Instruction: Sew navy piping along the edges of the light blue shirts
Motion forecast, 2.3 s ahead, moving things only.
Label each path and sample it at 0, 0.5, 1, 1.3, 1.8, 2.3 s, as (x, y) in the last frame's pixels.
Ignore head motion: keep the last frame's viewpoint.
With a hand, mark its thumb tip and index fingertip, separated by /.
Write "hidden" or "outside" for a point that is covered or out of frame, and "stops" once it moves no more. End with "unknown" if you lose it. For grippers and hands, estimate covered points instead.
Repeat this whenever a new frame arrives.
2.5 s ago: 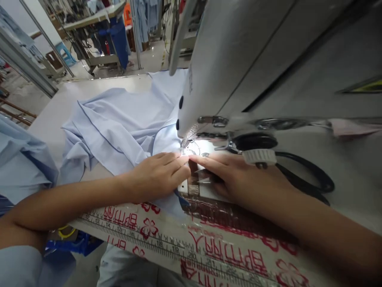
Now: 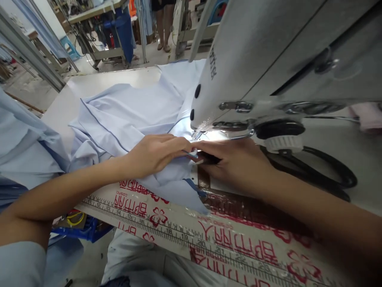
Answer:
small dark thread snips: (208, 159) (211, 173) (214, 190) (216, 201) (215, 170) (202, 165)
left hand: (185, 150)/(190, 154) (161, 150)/(168, 131) (177, 162)/(174, 166) (180, 198)/(184, 192) (177, 176)/(171, 178) (179, 181)/(177, 181)

